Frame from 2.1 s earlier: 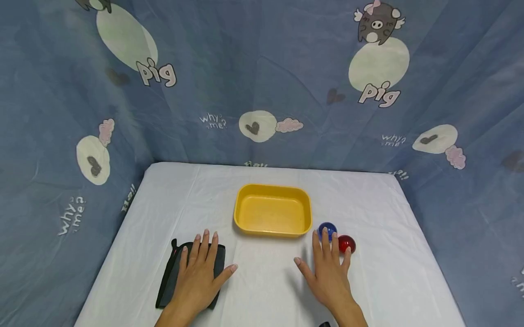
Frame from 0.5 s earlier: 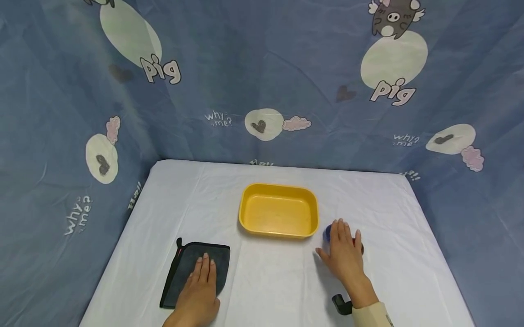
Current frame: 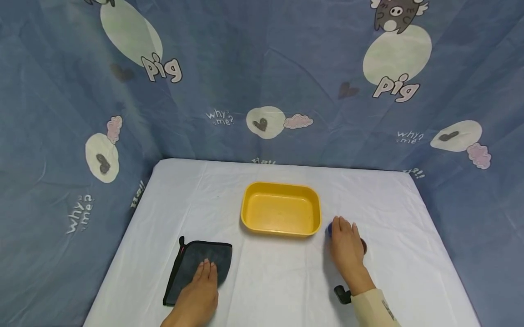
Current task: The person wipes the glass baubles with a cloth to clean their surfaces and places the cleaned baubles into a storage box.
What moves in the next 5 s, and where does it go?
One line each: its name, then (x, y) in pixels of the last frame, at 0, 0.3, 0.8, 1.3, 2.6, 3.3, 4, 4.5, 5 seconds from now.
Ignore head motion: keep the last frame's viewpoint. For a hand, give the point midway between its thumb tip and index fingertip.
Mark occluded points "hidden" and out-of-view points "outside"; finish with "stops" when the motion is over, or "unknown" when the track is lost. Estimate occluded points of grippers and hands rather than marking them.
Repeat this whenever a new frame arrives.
dark gray cloth: (196, 270) (196, 270) (197, 267) (207, 262) (256, 282) (257, 279) (255, 282) (253, 279) (252, 279)
blue glass ball: (331, 231) (332, 232) (332, 234) (336, 240) (277, 277) (269, 279) (265, 280) (264, 278) (261, 276)
left hand: (208, 276) (207, 275) (205, 272) (210, 267) (239, 264) (247, 260) (242, 259) (243, 258) (237, 255)
right hand: (326, 225) (326, 226) (324, 232) (327, 234) (265, 270) (255, 269) (256, 274) (254, 273) (254, 265)

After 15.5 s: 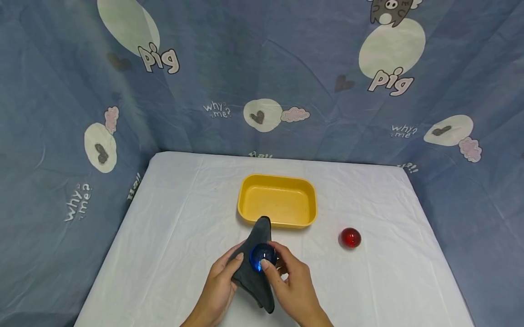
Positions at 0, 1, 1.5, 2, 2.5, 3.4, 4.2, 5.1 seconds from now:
dark gray cloth: (252, 265) (253, 267) (251, 263) (253, 267) (250, 266) (237, 265) stops
blue glass ball: (263, 258) (264, 260) (264, 254) (263, 259) (277, 240) (285, 203) (277, 206) (278, 207)
left hand: (240, 243) (240, 244) (239, 242) (241, 244) (235, 245) (221, 247) stops
right hand: (255, 249) (256, 251) (255, 251) (257, 250) (273, 233) (278, 200) (268, 204) (270, 204)

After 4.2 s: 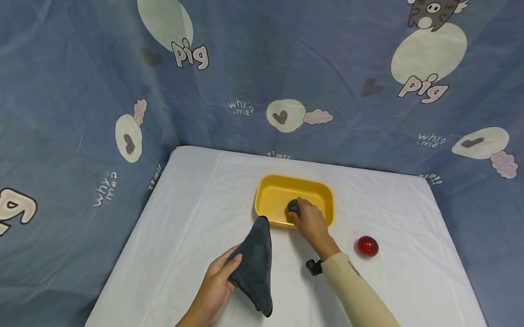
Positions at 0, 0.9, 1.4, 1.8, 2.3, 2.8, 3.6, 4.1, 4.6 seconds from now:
dark gray cloth: (255, 265) (256, 265) (257, 265) (258, 265) (262, 266) (265, 267) (264, 265) (264, 264) (267, 268)
red glass ball: (368, 246) (368, 246) (368, 246) (368, 246) (368, 246) (368, 246) (372, 247) (362, 254) (332, 253)
right hand: (286, 206) (288, 206) (298, 206) (309, 207) (333, 219) (351, 233) (361, 241) (352, 244) (321, 244)

